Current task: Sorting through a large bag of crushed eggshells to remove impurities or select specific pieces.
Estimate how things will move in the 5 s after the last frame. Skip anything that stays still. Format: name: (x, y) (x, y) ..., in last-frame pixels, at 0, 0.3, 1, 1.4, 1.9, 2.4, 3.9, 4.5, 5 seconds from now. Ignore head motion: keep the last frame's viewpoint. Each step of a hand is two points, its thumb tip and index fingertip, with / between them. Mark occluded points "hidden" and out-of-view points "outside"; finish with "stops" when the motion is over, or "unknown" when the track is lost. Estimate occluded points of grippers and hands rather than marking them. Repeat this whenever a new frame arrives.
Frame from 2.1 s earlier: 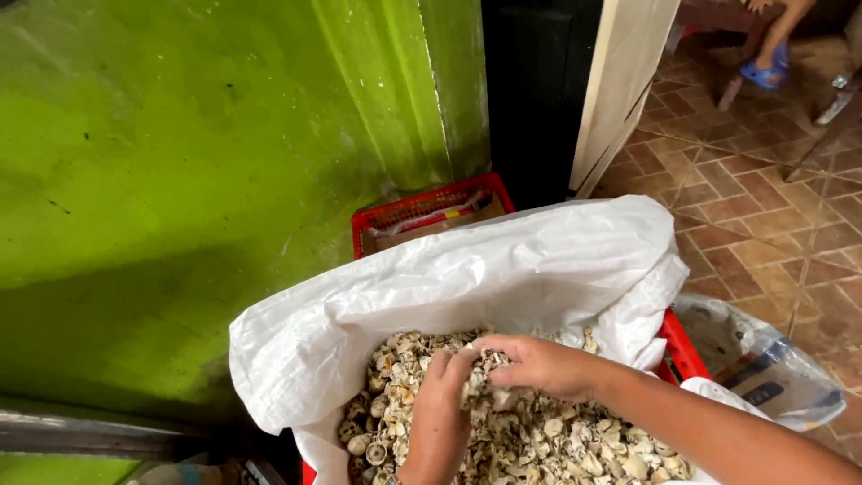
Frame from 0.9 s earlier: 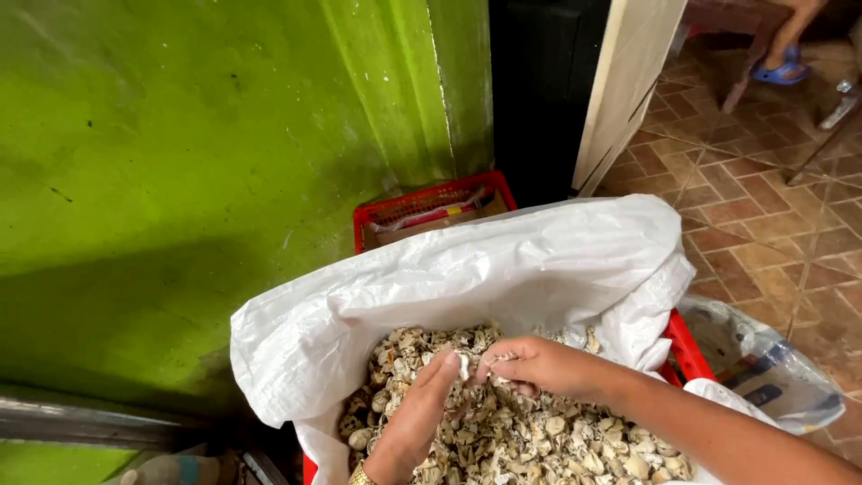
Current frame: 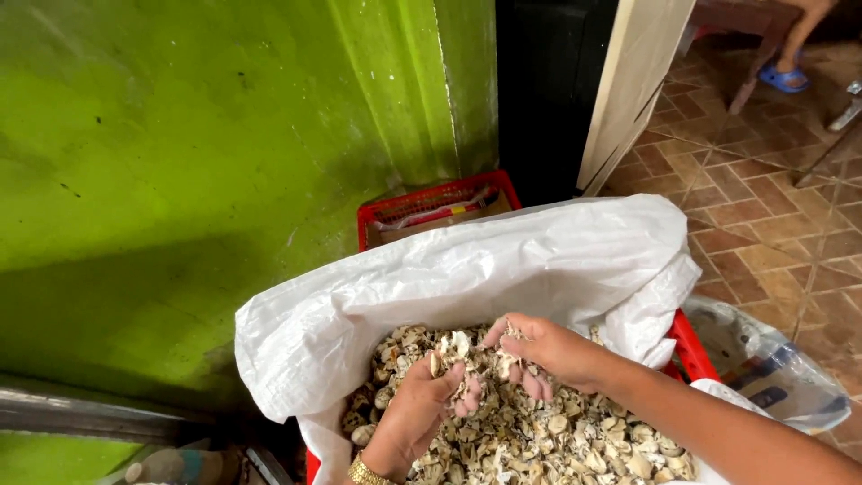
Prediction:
handful of crushed eggshells: (477, 357) (482, 362) (476, 347) (476, 351) (476, 351) (469, 349) (463, 345) (461, 357) (463, 357)
left hand: (465, 365)/(470, 364) (472, 361)/(467, 387) (456, 356)/(453, 327) (445, 366)/(448, 360) (452, 370)/(462, 352) (443, 348)/(453, 377) (445, 357)/(446, 358) (443, 349)/(459, 376) (441, 347)/(432, 381)
right hand: (499, 342)/(490, 351) (498, 331)/(509, 343) (516, 349)/(498, 326) (511, 337)/(502, 319) (521, 359)/(493, 352) (507, 333)/(494, 332) (511, 347)/(499, 342) (500, 338)/(534, 359) (507, 353)/(534, 362)

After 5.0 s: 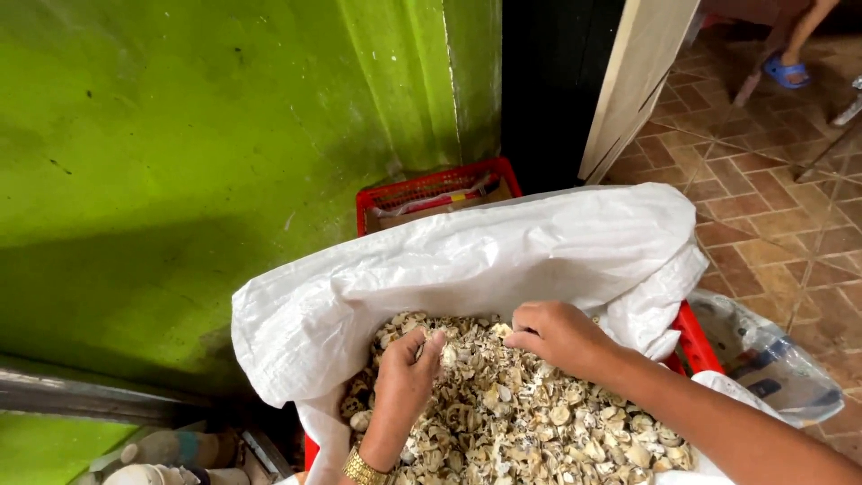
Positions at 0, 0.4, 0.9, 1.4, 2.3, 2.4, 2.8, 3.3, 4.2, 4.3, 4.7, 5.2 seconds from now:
left hand: (442, 333)/(433, 367) (456, 343)/(432, 364) (444, 356)/(418, 326) (482, 370)/(462, 364) (463, 399)/(466, 387) (463, 397)/(466, 386) (455, 398)/(457, 388) (456, 394)/(453, 384) (487, 376)/(475, 353) (489, 376)/(477, 351) (455, 367)/(462, 340) (461, 358)/(470, 342)
right hand: (509, 340)/(536, 349) (505, 340)/(538, 350) (548, 338)/(556, 336) (474, 370)/(496, 344) (497, 356)/(492, 319) (505, 369)/(494, 316) (497, 343)/(498, 352) (498, 346)/(490, 329) (505, 369)/(491, 355) (513, 376)/(495, 361) (504, 350)/(502, 357) (508, 340)/(482, 328)

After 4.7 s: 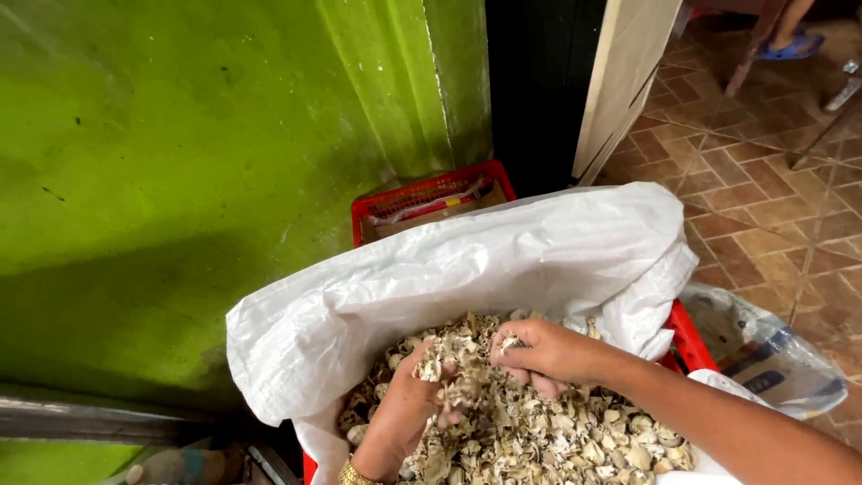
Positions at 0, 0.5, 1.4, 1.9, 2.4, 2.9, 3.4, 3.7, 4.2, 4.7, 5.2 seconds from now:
handful of crushed eggshells: (466, 364) (470, 357) (469, 355) (471, 355) (472, 349) (473, 351) (467, 349) (476, 349) (474, 354) (484, 357) (476, 359)
left hand: (450, 377)/(456, 349) (455, 368)/(464, 352) (458, 371)/(463, 344) (442, 360)/(464, 342) (450, 351)/(454, 368) (451, 369)/(462, 358) (441, 351)/(441, 381) (459, 372)/(459, 329) (461, 358)/(453, 363) (497, 380)/(483, 342) (459, 352)/(482, 366)
right hand: (498, 359)/(496, 365) (501, 348)/(476, 337) (509, 346)/(486, 348) (501, 339)/(503, 357) (501, 344)/(508, 357) (504, 345)/(489, 348) (501, 331)/(487, 344) (504, 350)/(482, 339) (499, 334)/(499, 359) (494, 366)/(467, 336) (484, 375)/(466, 351)

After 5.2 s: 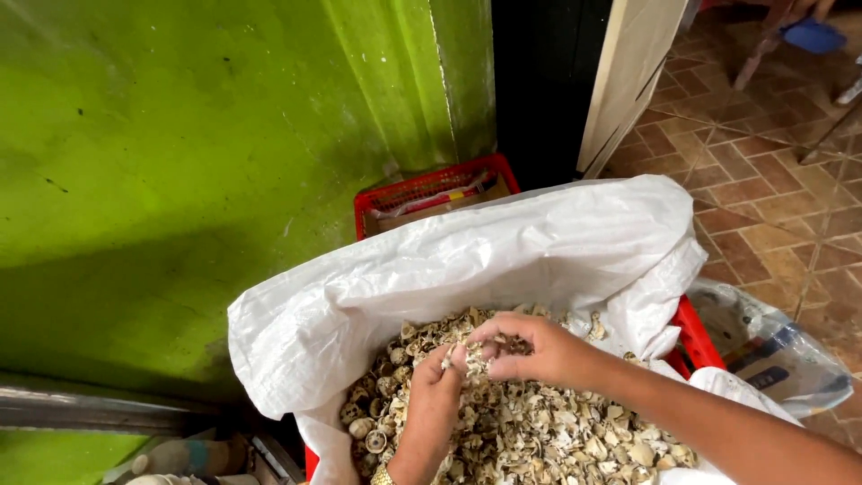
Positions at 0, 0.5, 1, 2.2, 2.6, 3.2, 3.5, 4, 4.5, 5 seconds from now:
handful of crushed eggshells: (478, 356) (478, 360) (474, 365) (451, 361) hidden hidden hidden hidden hidden hidden
left hand: (462, 348)/(484, 362) (486, 355)/(506, 371) (473, 363)/(475, 392) (450, 351)/(442, 391) (418, 379)/(447, 345) (437, 381)/(465, 353) (446, 368)/(463, 352) (455, 364)/(462, 350) (458, 381)/(458, 375) (419, 392)/(443, 376)
right hand: (487, 371)/(469, 348) (488, 349)/(501, 367) (480, 371)/(475, 371) (485, 378)/(482, 369) (514, 377)/(508, 372) (502, 345)/(530, 353) (532, 337)/(498, 340) (501, 468)/(497, 463) (531, 373)/(508, 370) (531, 454)/(503, 452)

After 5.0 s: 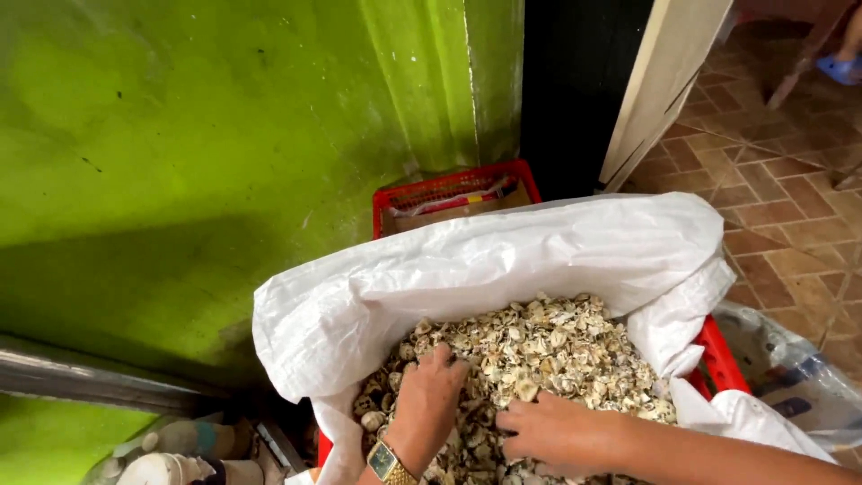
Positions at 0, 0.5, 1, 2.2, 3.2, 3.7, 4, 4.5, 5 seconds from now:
left hand: (432, 391)/(457, 376) (457, 386)/(457, 371) (510, 381)/(514, 363) (503, 365)/(500, 382) (474, 373)/(485, 388) (521, 382)/(517, 356) (533, 393)/(525, 360) (516, 376)/(521, 355) (502, 364)/(508, 366)
right hand: (544, 461)/(514, 457) (509, 457)/(500, 458) (518, 367)/(507, 367) (540, 371)/(521, 368) (492, 416)/(505, 422) (503, 374)/(501, 380) (507, 367)/(509, 382) (518, 367)/(517, 385) (510, 372)/(508, 384)

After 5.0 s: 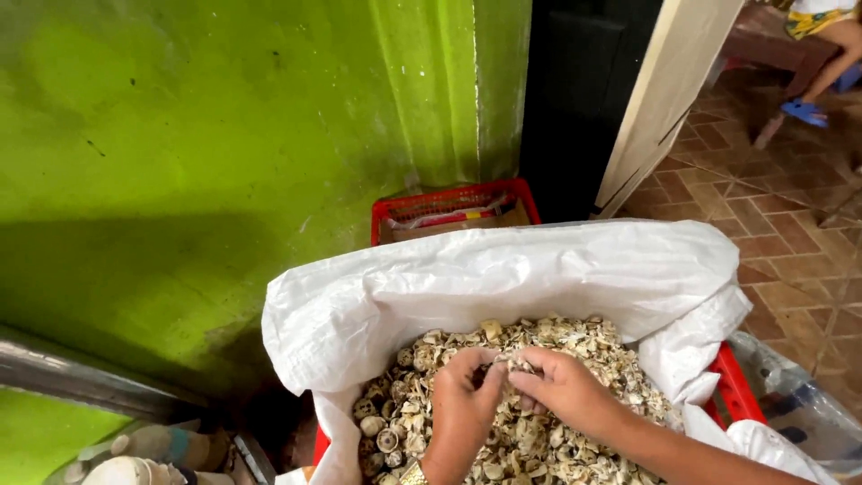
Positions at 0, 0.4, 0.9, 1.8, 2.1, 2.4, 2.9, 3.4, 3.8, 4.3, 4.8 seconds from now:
eggshell fragment: hidden hidden hidden (510, 368) (495, 363) (487, 370) (496, 366) (510, 361) (520, 348) (507, 361) (504, 366)
left hand: (505, 368)/(511, 370) (503, 385)/(511, 355) (457, 376)/(479, 351) (509, 364)/(529, 390) (492, 367)/(503, 373) (488, 360)/(492, 376) (495, 365)/(504, 365) (516, 372)/(517, 373) (515, 378)/(517, 350) (499, 370)/(510, 365) (502, 367)/(510, 372)
right hand: (513, 377)/(510, 389) (517, 380)/(516, 402) (503, 415)/(486, 406) (508, 375)/(511, 381) (521, 367)/(517, 371) (538, 399)/(529, 384) (501, 398)/(488, 357) (514, 364)/(503, 355) (512, 361)/(510, 368) (511, 381)/(494, 367) (512, 382)/(498, 383)

